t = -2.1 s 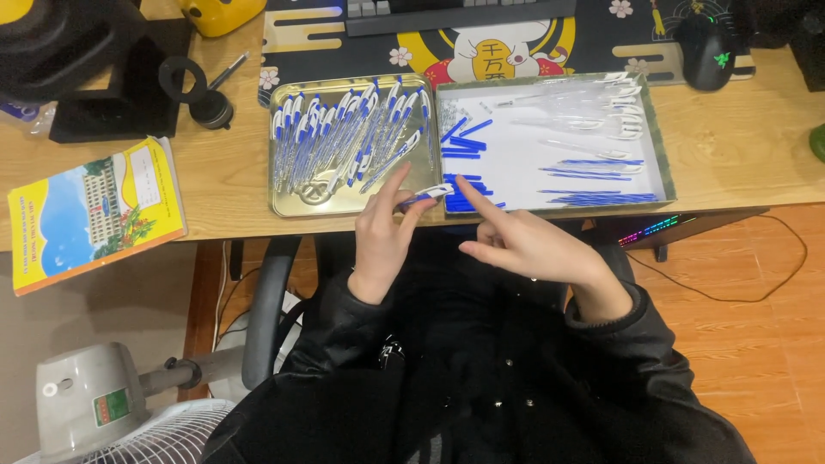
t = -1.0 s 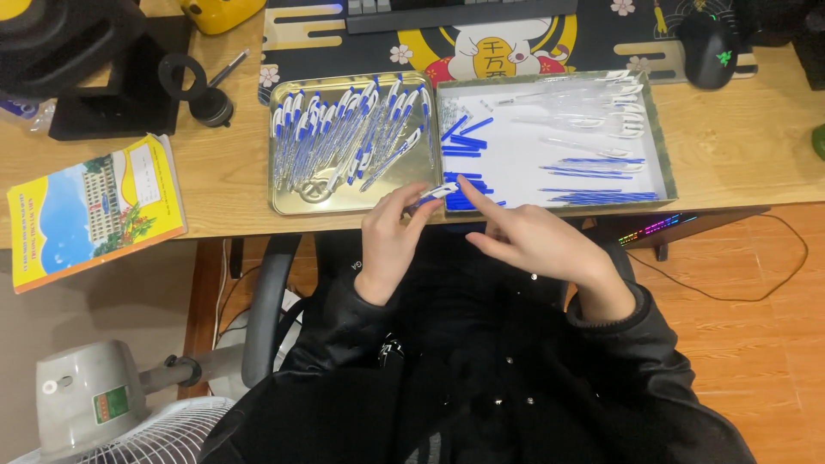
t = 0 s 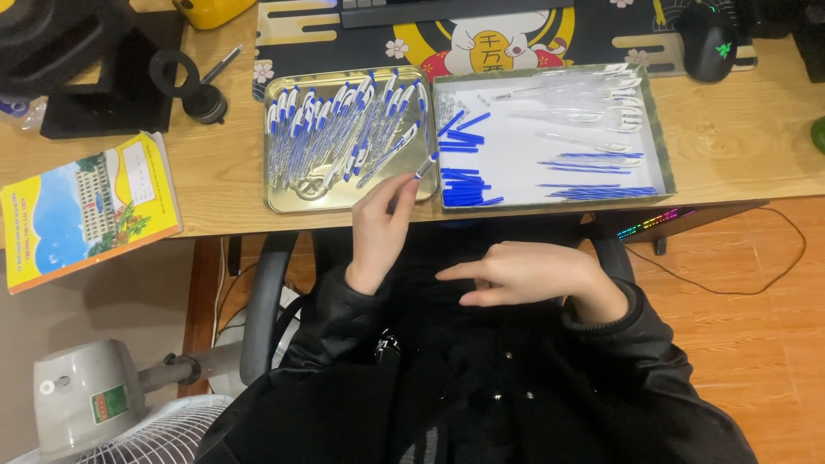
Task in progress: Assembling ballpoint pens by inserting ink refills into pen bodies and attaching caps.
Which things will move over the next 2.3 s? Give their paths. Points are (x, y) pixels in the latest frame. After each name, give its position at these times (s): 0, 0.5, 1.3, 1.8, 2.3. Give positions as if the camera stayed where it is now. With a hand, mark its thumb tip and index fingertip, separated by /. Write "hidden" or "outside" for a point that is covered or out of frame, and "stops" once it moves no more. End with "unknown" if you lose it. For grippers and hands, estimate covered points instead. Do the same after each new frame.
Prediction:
assembled blue and white pen: (416, 177) (373, 89) (376, 57) (375, 38) (384, 28)
clear pen barrel with white clip: (585, 139) (585, 139) (544, 130) stops
left hand: (414, 184)/(416, 175) (375, 134)/(364, 104) (411, 173)/(418, 160) (390, 35)/(376, 61) (389, 39)/(373, 44)
right hand: (464, 300)/(443, 278) (480, 236)/(470, 216) (555, 141)/(557, 133) (556, 137)/(553, 136) (564, 136)/(561, 135)

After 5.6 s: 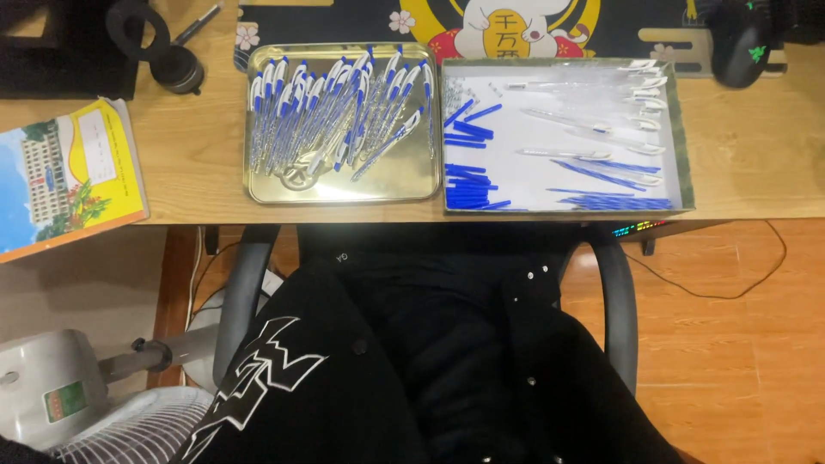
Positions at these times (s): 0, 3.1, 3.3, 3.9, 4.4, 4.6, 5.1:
clear pen barrel with white clip: (566, 155) (566, 155) (566, 155) (537, 151) (583, 141) (510, 186) (415, 157)

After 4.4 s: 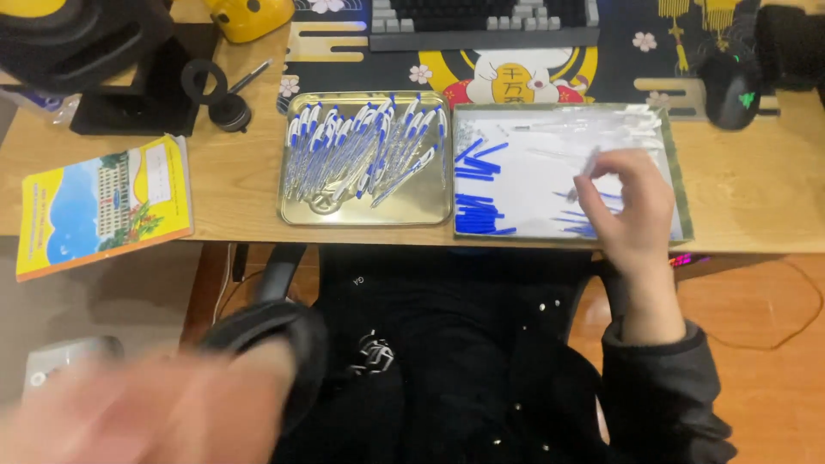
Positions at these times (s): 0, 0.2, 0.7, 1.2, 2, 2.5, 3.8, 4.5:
clear pen barrel with white clip: (585, 175) (518, 215) (433, 188) (464, 182) (453, 226) (469, 239) (471, 237) (462, 224)
left hand: (294, 350)/(236, 451) (509, 234)/(499, 180) (443, 200)/(452, 196) (446, 201)/(460, 204) (445, 224)/(457, 220) (478, 241)/(480, 230) (481, 241)/(486, 230) (473, 228)/(481, 208)
right hand: (583, 171)/(591, 173) (546, 210)/(564, 189) (511, 145)/(499, 129) (505, 148)/(502, 143) (532, 158)/(522, 144) (503, 239)/(493, 226) (492, 238)/(481, 227) (613, 212)/(608, 206)

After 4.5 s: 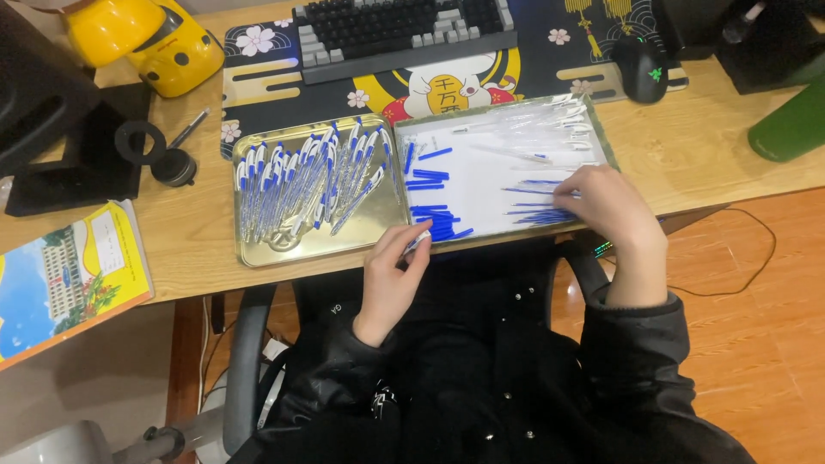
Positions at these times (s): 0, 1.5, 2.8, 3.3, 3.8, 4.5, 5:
clear pen barrel with white clip: (418, 241) (424, 256) (397, 245) (399, 247) (405, 249) (419, 244) (416, 241)
thin blue ink refill: (539, 192) (457, 240) hidden hidden hidden hidden hidden
blue pen plunger cap: hidden hidden hidden (433, 177) (434, 234) (437, 216) (437, 215)
left hand: (429, 243)/(432, 222) (443, 253)/(450, 242) (414, 245)/(414, 226) (416, 246)/(418, 229) (424, 246)/(428, 233) (422, 248)/(434, 223) (419, 247)/(426, 225)
right hand: (559, 202)/(554, 196) (479, 243)/(468, 242) (440, 179)/(438, 172) (447, 181)/(450, 175) (436, 238)/(423, 227) (440, 223)/(436, 195) (438, 217)/(438, 194)

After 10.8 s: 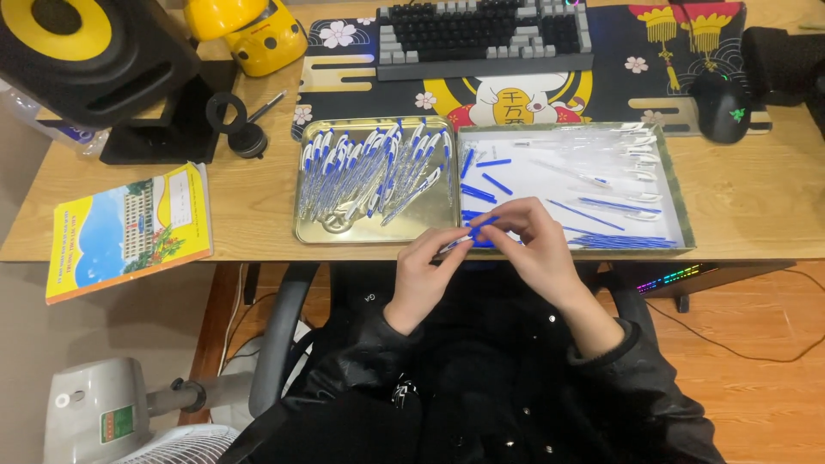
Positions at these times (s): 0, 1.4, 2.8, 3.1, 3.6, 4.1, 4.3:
clear pen barrel with white clip: (454, 244) (461, 237) (454, 228) (445, 224) stops
left hand: (471, 244)/(471, 231) (475, 248)/(467, 231) (454, 236)/(456, 223) (446, 233)/(436, 206) (446, 235)/(433, 205) (452, 231)/(438, 209) (453, 235)/(443, 220)
right hand: (484, 230)/(490, 210) (490, 227)/(482, 220) (515, 206)/(501, 189) (507, 217)/(486, 209) (489, 241)/(470, 222) (506, 223)/(488, 211) (507, 224)/(489, 213)

